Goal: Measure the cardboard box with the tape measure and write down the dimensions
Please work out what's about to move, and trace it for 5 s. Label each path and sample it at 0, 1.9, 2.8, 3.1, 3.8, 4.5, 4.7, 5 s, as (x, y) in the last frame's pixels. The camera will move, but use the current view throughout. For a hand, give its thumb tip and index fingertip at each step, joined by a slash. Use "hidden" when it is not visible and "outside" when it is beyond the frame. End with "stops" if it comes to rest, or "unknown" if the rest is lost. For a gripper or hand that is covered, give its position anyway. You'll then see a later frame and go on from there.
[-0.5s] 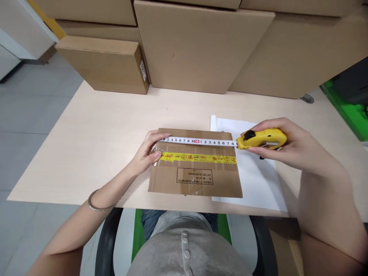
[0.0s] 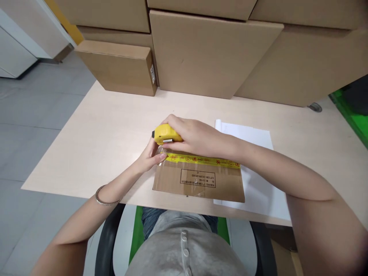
small SF Express cardboard box with yellow tape: (198, 167) (196, 156) (196, 155) (198, 155) (198, 156) (195, 161) (196, 162) (190, 180)
yellow tape measure: (167, 135) (285, 162) (270, 149) (281, 153) (251, 147) (275, 133) (269, 162) (255, 136)
left hand: (164, 156)/(167, 129) (157, 180)/(159, 155) (158, 182)/(156, 147) (157, 179)/(155, 147) (157, 181)/(153, 144) (125, 196)/(134, 136) (145, 176)/(145, 132) (158, 221)/(163, 162)
right hand: (164, 145)/(163, 132) (239, 167)/(262, 122) (254, 160)/(259, 139) (267, 163)/(275, 145) (239, 162)/(236, 130) (249, 140)/(266, 126) (262, 159)/(263, 159) (244, 135)/(252, 137)

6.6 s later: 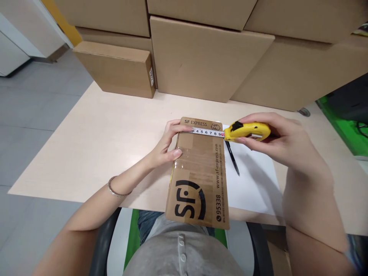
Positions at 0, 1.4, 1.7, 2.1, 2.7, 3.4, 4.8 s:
small SF Express cardboard box with yellow tape: (199, 170) (189, 171) (190, 169) stops
yellow tape measure: (248, 132) (189, 152) stops
black pen: (232, 158) (232, 158) (232, 158) (245, 152) (251, 151) (287, 165) (260, 180)
left hand: (178, 157)/(190, 131) (166, 154)/(171, 139) (170, 157)/(173, 143) (170, 157)/(173, 144) (169, 157)/(171, 143) (169, 157)/(171, 143) (166, 162)/(169, 147)
right hand: (237, 141)/(235, 124) (179, 147)/(177, 141) (230, 137)/(242, 147) (235, 164)/(248, 165) (235, 163)/(238, 167) (252, 155)/(250, 158) (223, 176)/(235, 184)

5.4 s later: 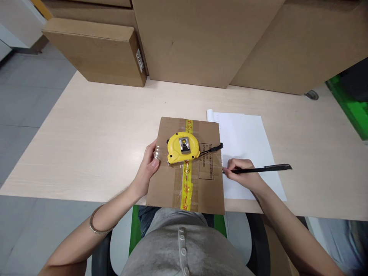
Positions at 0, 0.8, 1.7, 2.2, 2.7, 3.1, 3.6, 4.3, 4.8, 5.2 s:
small SF Express cardboard box with yellow tape: (187, 164) (187, 166) (188, 165) (187, 165) (187, 165) (188, 165) (187, 166) (188, 166) (186, 144) (200, 162)
yellow tape measure: (183, 148) (183, 148) (183, 148) (183, 148) (183, 148) (183, 148) (183, 148) (208, 120) (221, 127) (237, 136)
black pen: (258, 169) (259, 171) (258, 169) (259, 169) (259, 167) (236, 146) (232, 158) (232, 158) (232, 158) hidden
left hand: (158, 157)/(162, 141) (158, 157)/(162, 140) (158, 157)/(162, 140) (158, 157)/(163, 140) (158, 158)/(163, 140) (158, 157)/(162, 139) (159, 158)/(162, 140) (144, 198)/(146, 145) (137, 160)/(127, 135) (163, 152)/(156, 121)
right hand: (223, 168)/(233, 176) (222, 169)/(233, 177) (220, 169)/(234, 176) (220, 169)/(233, 175) (221, 168)/(234, 173) (228, 155)/(244, 169) (221, 131)/(224, 128) (201, 133)/(204, 115) unknown

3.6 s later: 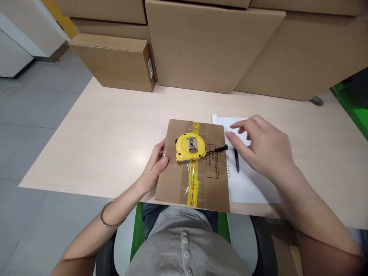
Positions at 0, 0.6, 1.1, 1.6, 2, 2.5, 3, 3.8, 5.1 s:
small SF Express cardboard box with yellow tape: (194, 165) (195, 165) (193, 144) (206, 161) (206, 163) (206, 165) (206, 163) stops
yellow tape measure: (190, 147) (215, 121) (226, 128) (240, 135) (258, 144) (194, 140) (271, 141) (264, 140) (323, 163)
left hand: (167, 156)/(170, 140) (153, 192)/(155, 144) (147, 157)/(138, 135) (171, 151)/(164, 122) (175, 156)/(170, 124) (171, 154)/(167, 127) (172, 155)/(177, 142) (170, 156)/(169, 129) unknown
right hand: (226, 132)/(229, 130) (208, 134)/(210, 117) unknown

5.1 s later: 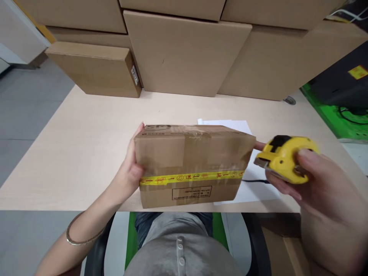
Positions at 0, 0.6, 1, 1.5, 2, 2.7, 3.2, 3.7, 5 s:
small SF Express cardboard box with yellow tape: (193, 165) (196, 155) (198, 161) (197, 155) (196, 156) (196, 156) (196, 155) (192, 156) (198, 174)
yellow tape measure: (289, 158) (288, 158) (151, 134) (238, 143) (270, 137) (258, 141) (246, 127) (277, 156) (182, 114)
right hand: (283, 148)/(263, 156) (270, 154)/(275, 151) (140, 153)/(133, 128) (221, 156)/(219, 136) (254, 148)/(263, 129) (241, 155)/(250, 130) (220, 147)/(239, 116) (271, 148)/(252, 150) (166, 124)/(174, 110)

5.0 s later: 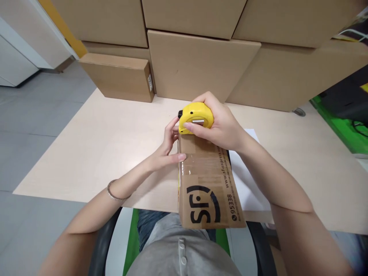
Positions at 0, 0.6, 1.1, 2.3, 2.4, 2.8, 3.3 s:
small SF Express cardboard box with yellow tape: (207, 175) (206, 174) (207, 174) (186, 170) (178, 170) (178, 175) (180, 177)
yellow tape measure: (195, 118) (243, 129) (249, 131) (188, 151) (195, 150) (196, 161) (186, 166)
left hand: (184, 162)/(181, 119) (184, 160)/(185, 131) (183, 158)/(187, 139) (161, 155)/(164, 141) (163, 149)/(168, 136) unknown
right hand: (182, 126)/(189, 115) (228, 138)/(234, 125) (234, 141)/(240, 126) (183, 150)/(185, 137) (190, 148)/(189, 135) (188, 158)/(186, 144) (207, 141)/(214, 145)

